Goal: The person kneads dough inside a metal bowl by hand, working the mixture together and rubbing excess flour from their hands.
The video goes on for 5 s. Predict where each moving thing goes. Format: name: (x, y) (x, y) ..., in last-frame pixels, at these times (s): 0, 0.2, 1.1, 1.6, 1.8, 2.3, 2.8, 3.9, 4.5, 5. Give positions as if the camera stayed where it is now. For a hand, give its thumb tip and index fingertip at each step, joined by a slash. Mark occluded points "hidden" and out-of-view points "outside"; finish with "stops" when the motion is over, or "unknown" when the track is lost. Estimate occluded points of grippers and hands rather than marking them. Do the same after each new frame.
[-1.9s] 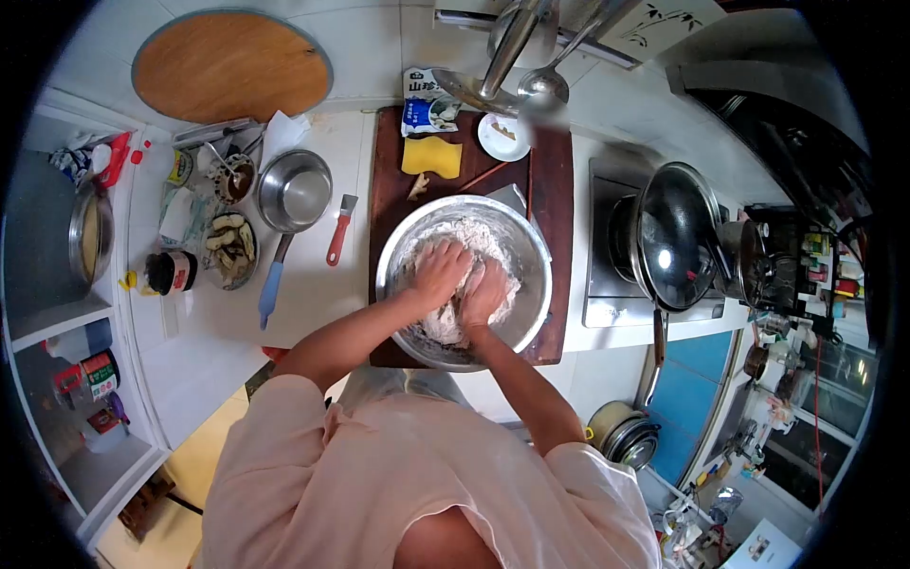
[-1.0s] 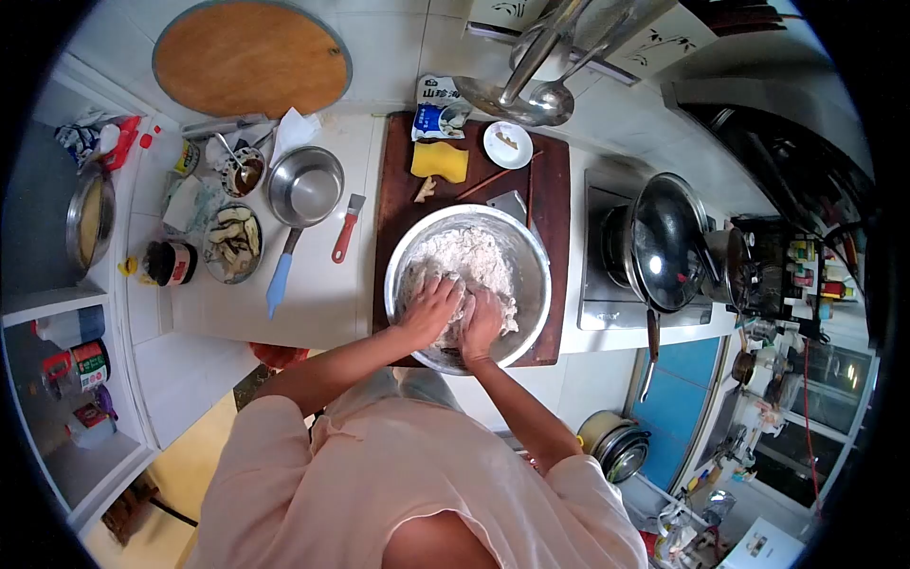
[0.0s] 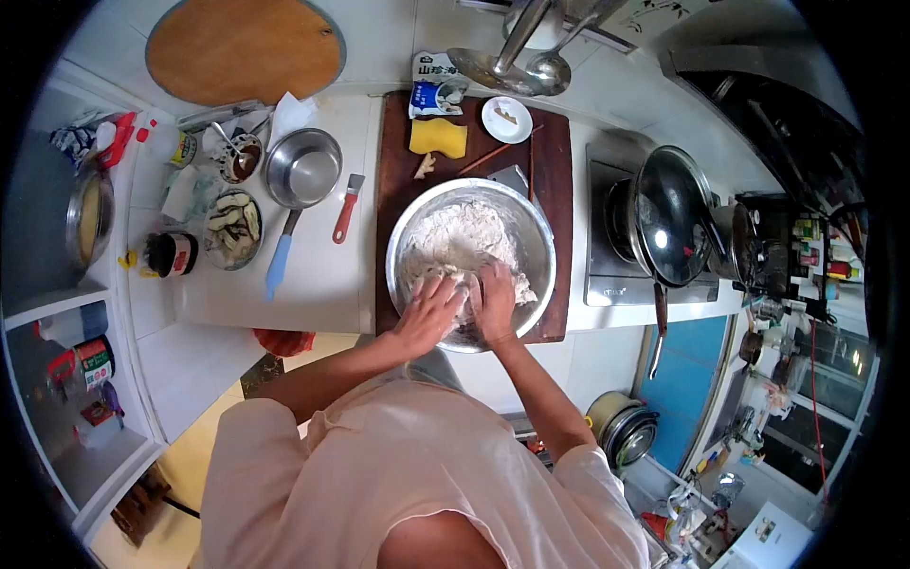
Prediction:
white dough: (465, 270) (465, 264) (471, 277) (463, 278) (464, 280) (469, 292) (475, 296) (475, 279) (475, 280) (469, 267)
left hand: (450, 320)/(461, 286) (451, 282)/(458, 259) (462, 316)/(467, 278) (460, 317)/(471, 298) (462, 313)/(469, 302) (459, 315)/(465, 300) (466, 320)/(473, 294) (466, 259)/(433, 228) (465, 295)/(471, 237) (474, 244)/(476, 235)
right hand: (472, 279)/(479, 274) (469, 267)/(473, 263) (478, 290)/(482, 287) (467, 259)/(469, 239) (447, 271)/(435, 256) (493, 272)/(488, 249) (490, 271)/(486, 251) (489, 297)/(497, 275) (530, 271)/(516, 262) (495, 245)/(506, 244)

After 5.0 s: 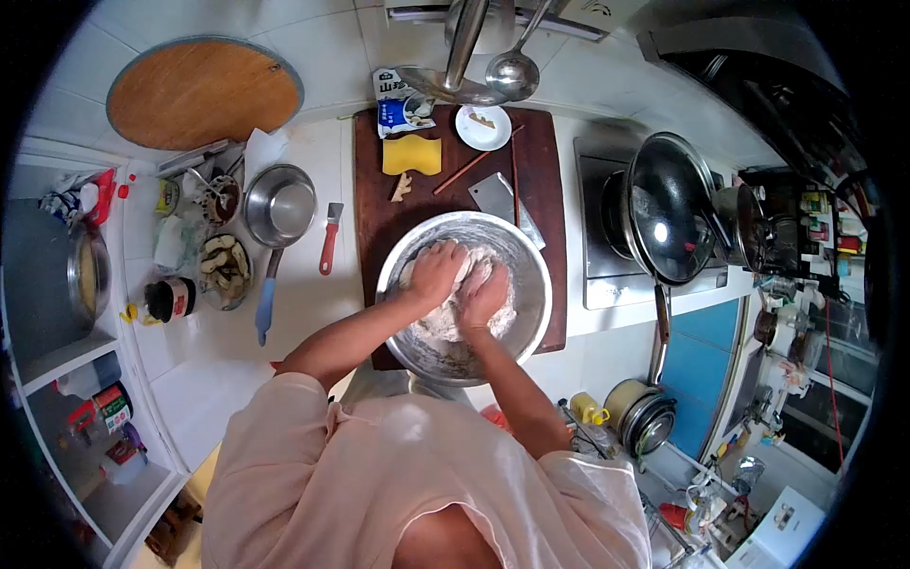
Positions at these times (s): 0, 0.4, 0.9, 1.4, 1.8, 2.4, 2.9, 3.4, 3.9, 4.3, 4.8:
white dough: (455, 289) (459, 295) (452, 300) (460, 282) (455, 319) (460, 289) (454, 322) (461, 291) (457, 300) (459, 310) (464, 290)
left hand: (458, 265)/(459, 255) (460, 280)/(459, 242) (453, 317)/(461, 295) (464, 272)/(471, 245) (453, 346)/(461, 311) (452, 263)/(450, 253) (446, 334)/(457, 301) (453, 275)/(456, 259) (450, 305)/(458, 278) (456, 319)/(461, 300) (455, 271)/(458, 252)
right hand: (479, 264)/(492, 261) (502, 261)/(503, 253) (479, 305)/(478, 296) (494, 248)/(489, 252) (477, 303)/(481, 294) (479, 247)/(478, 249) (475, 308)/(479, 303) (475, 257)/(476, 257) (475, 280)/(481, 283) (470, 305)/(473, 298) (480, 245)/(480, 248)

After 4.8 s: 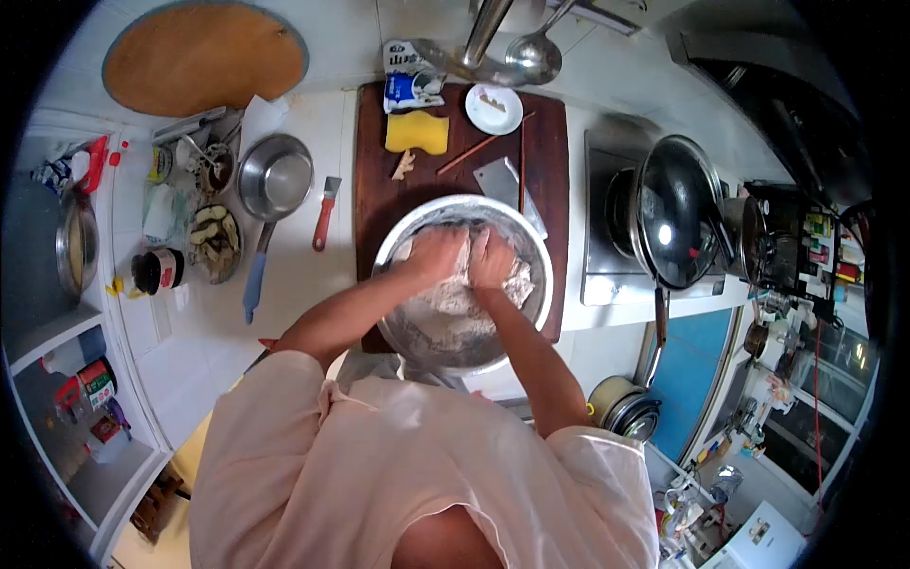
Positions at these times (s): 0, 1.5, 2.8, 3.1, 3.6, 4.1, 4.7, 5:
left hand: (453, 255)/(458, 237) (465, 283)/(470, 248) (454, 309)/(462, 283) (454, 312)/(462, 283) (418, 302)/(454, 287) (442, 315)/(470, 285) (475, 329)/(489, 303) (485, 288)/(489, 264)
right hand: (482, 231)/(481, 234) (505, 244)/(490, 239) (480, 285)/(476, 281) (470, 304)/(474, 291) (493, 293)/(488, 286) (487, 286)/(480, 283) (514, 280)/(488, 272) (514, 294)/(486, 262)

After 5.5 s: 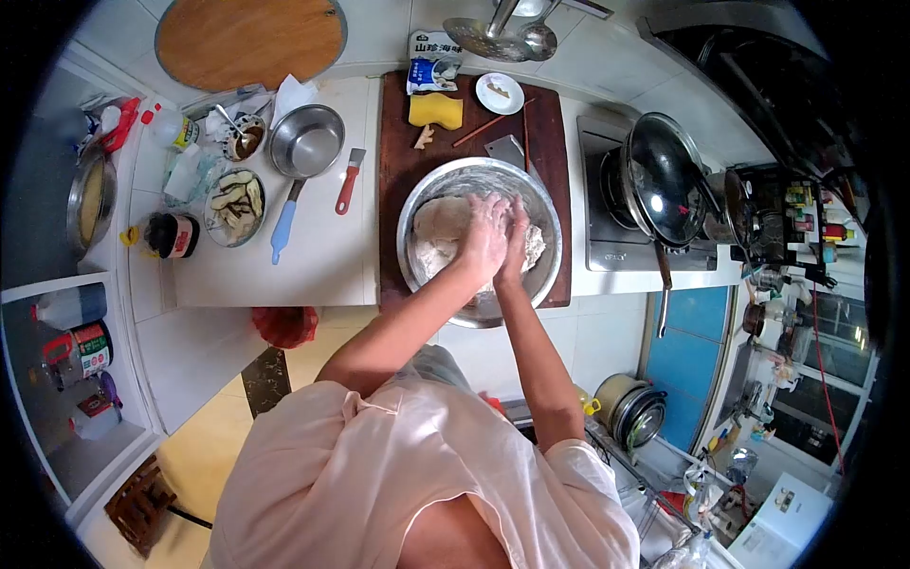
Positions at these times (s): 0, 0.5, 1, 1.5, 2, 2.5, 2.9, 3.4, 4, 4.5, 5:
left hand: (471, 196)/(497, 193) (501, 252)/(509, 250) (490, 240)/(509, 253) (454, 218)/(482, 217) (487, 253)/(496, 225) (449, 228)/(488, 219) (485, 235)/(497, 211) (492, 260)/(494, 221) (436, 226)/(468, 220) (467, 231)/(493, 233) (455, 245)/(464, 202)
right hand: (522, 218)/(515, 199) (560, 219)/(531, 187) (492, 237)/(476, 218) (490, 237)/(493, 227) (514, 227)/(498, 233) (508, 233)/(495, 226) (491, 238)/(479, 236) (484, 253)/(480, 243) (503, 227)/(493, 232) (485, 235)/(490, 217) (512, 258)/(523, 222)

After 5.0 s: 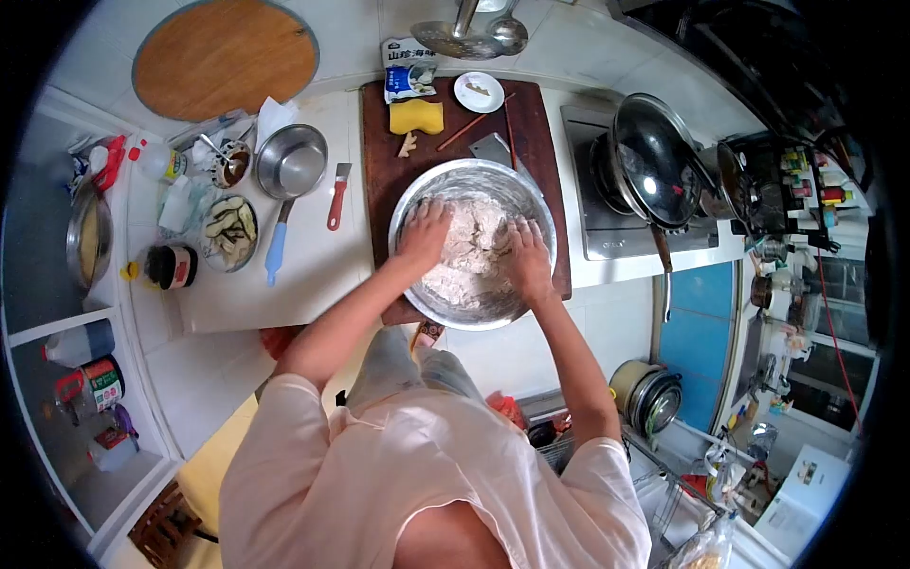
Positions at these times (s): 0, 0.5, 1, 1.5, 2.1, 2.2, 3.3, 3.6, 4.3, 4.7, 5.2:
white dough: (471, 239) (476, 248) (463, 255) (463, 245) (467, 233) (469, 235) (461, 238) (456, 249) (454, 244) (458, 264) (457, 248)
left hand: (448, 249)/(453, 205) (453, 262)/(439, 230) (481, 245)/(487, 219) (458, 275)/(478, 215) (467, 213)/(479, 187) (474, 238)/(487, 191) (464, 257)/(463, 208) (456, 274)/(455, 250) (444, 239)/(441, 220) (454, 280)/(448, 258) (439, 234)/(435, 226)
right hand: (507, 256)/(513, 220) (522, 227)/(515, 215) (483, 249)/(471, 226) (488, 229)/(489, 217) (502, 194)/(495, 199) (515, 198)/(500, 203) (476, 218)/(479, 224) (460, 251)/(462, 244) (449, 201)/(455, 209) (457, 257)/(457, 247) (444, 207)/(446, 213)

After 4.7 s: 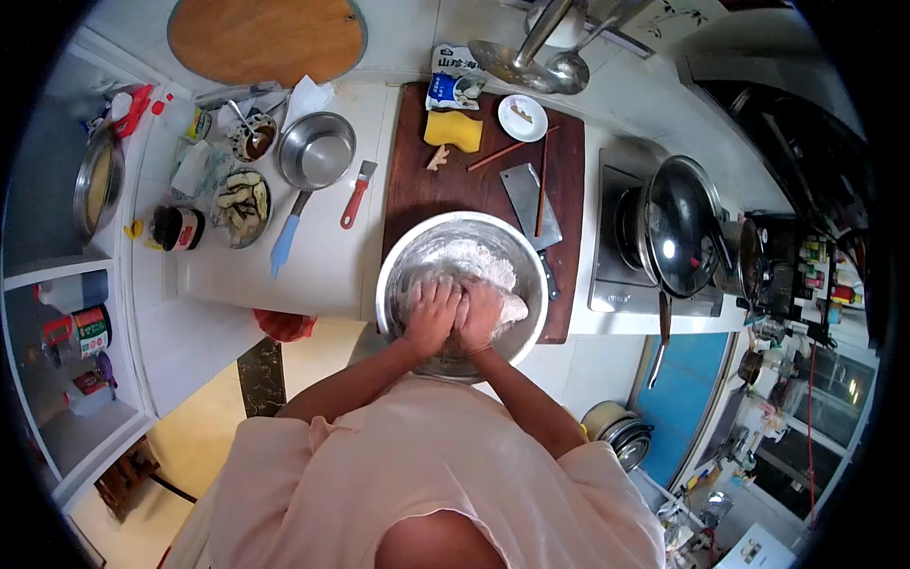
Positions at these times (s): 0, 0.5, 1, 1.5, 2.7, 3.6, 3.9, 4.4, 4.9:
white dough: (464, 300) (465, 279) (493, 301) (505, 277) stops
large metal mixing bowl: (462, 296) (462, 296) (462, 296) (491, 292) (490, 289) (497, 282) stops
left hand: (456, 308)/(455, 286) (451, 258)/(448, 249) (433, 240)/(430, 223) (478, 219)/(465, 213) (468, 210)/(461, 211) (457, 209)/(450, 212) stops
right hand: (464, 290)/(466, 279) (462, 234)/(462, 239) (487, 253)/(498, 236) (412, 314)/(424, 289) (425, 259)/(440, 239) (459, 227)/(468, 216) (476, 220)/(486, 210) (474, 217)/(481, 207) (456, 225)/(466, 217)

